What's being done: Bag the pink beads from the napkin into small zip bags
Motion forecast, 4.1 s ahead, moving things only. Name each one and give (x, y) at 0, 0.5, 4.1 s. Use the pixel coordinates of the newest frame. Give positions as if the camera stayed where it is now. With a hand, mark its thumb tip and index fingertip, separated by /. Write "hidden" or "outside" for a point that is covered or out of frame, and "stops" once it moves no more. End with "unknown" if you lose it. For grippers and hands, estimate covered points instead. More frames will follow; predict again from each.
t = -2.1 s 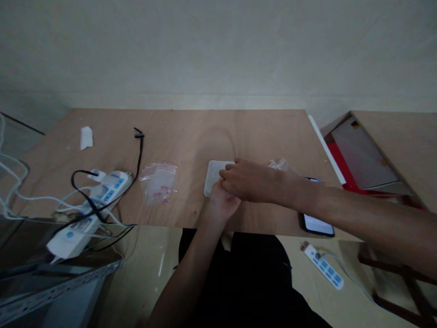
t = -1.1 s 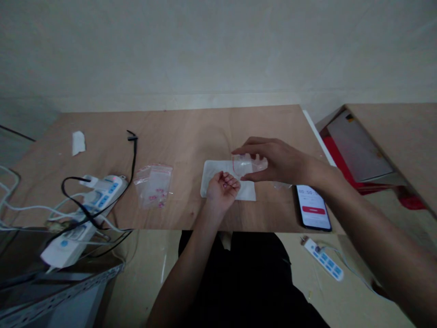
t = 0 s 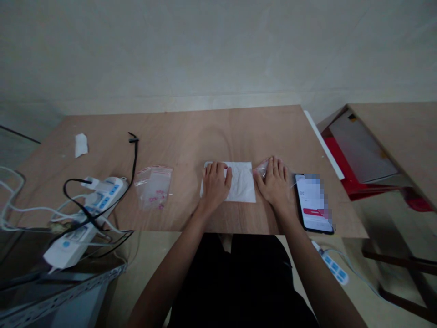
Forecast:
small clear zip bag: hidden (158, 183) (225, 189)
left hand: (229, 169)/(228, 172) (169, 190)/(149, 182) (217, 198)/(220, 207)
right hand: (257, 171)/(272, 159) (263, 171)/(269, 159) (236, 196)/(233, 195)

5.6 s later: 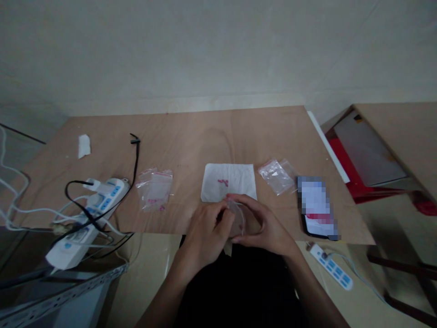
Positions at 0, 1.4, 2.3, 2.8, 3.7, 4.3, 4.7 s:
small clear zip bag: (234, 217) (228, 178) (265, 172) (274, 181) stops
small clear zip bag: hidden hidden hidden (161, 181) (176, 185) (207, 191) (208, 194)
right hand: (232, 241)/(229, 197) (245, 177)/(241, 162) (261, 174)/(272, 162) (262, 174)/(275, 160) (261, 174)/(265, 161) (212, 193)/(209, 193) (213, 200)/(208, 199)

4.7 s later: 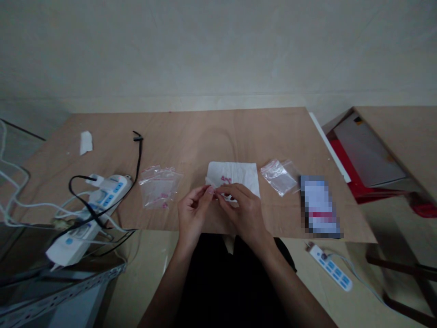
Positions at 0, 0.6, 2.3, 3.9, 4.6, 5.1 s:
small clear zip bag: (214, 190) (215, 187) (218, 201) (219, 202) (229, 206) (228, 189)
left hand: (213, 188)/(213, 188) (214, 192)/(215, 190) (214, 195)/(214, 210) (215, 196)/(214, 209) (221, 194)/(219, 211) (218, 172)/(226, 176)

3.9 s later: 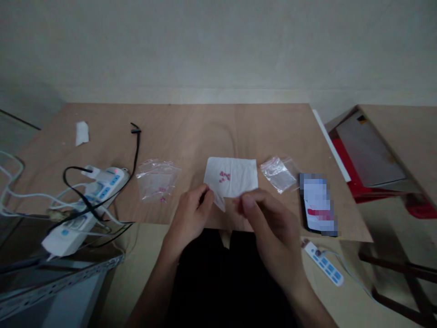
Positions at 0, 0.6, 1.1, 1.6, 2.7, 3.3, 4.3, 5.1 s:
small clear zip bag: (216, 199) (227, 203) (226, 185) hidden (266, 167) (273, 174) stops
small clear zip bag: hidden hidden hidden hidden hidden (154, 192) (191, 186) (215, 198)
left hand: (213, 192)/(211, 206) (219, 191)/(216, 207) (217, 168)/(224, 172) (221, 170)/(226, 175) (221, 167)/(220, 170) (163, 200)/(157, 198) (197, 194)/(186, 178) (217, 202)/(216, 201)
right hand: (233, 207)/(228, 199) (224, 238)/(217, 184) (227, 188)/(222, 187) (206, 176)/(217, 184) (263, 171)/(273, 159) (271, 169)/(282, 157) (231, 175)/(227, 169) (221, 211)/(214, 199)

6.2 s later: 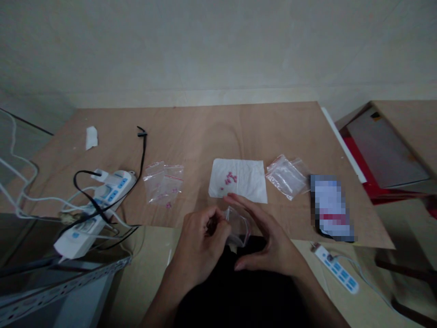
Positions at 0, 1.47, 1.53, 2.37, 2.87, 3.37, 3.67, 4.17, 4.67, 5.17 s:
small clear zip bag: (237, 226) (225, 221) (230, 219) (280, 171) (287, 178) stops
small clear zip bag: hidden hidden hidden hidden (170, 179) (171, 180) (170, 183) (197, 210) (215, 224) (232, 201)
bunch of pink beads: hidden hidden (235, 203) (239, 187) (240, 179) stops
left hand: (225, 221)/(224, 235) (234, 184)/(235, 192) (233, 181)/(234, 193) (251, 170)/(248, 170) (193, 177)/(178, 171) (181, 187)/(163, 176) (182, 188)/(165, 176) (202, 206)/(201, 208) (230, 226)/(214, 232) (230, 211)/(229, 211)
right hand: (233, 278)/(232, 198) (226, 209)/(233, 207) (237, 208)/(237, 194) (275, 173)/(285, 160) (271, 174)/(288, 158) (278, 174)/(293, 157) (280, 174)/(294, 158) (218, 208)/(212, 200) (223, 226)/(219, 225) (237, 216)/(233, 222)

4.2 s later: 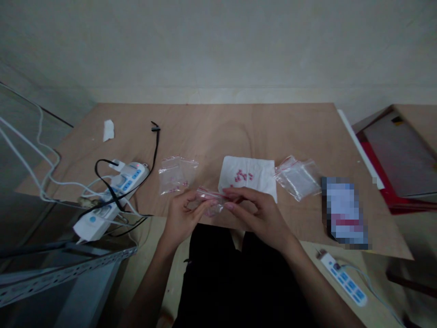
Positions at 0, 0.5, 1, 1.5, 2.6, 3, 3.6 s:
small clear zip bag: (210, 201) (228, 216) (245, 195) (236, 193) (243, 200) (246, 207) (246, 206)
left hand: (215, 199)/(214, 201) (243, 219)/(226, 224) (244, 205)/(242, 205) (243, 202)/(243, 201) (236, 207)/(235, 223) (241, 210)/(241, 227) (245, 213)/(242, 233)
right hand: (231, 201)/(225, 193) (237, 218)/(232, 217) (251, 209)/(246, 215) (253, 212)/(244, 203) (259, 207)/(257, 214) (250, 212)/(250, 202) (254, 217)/(249, 217)

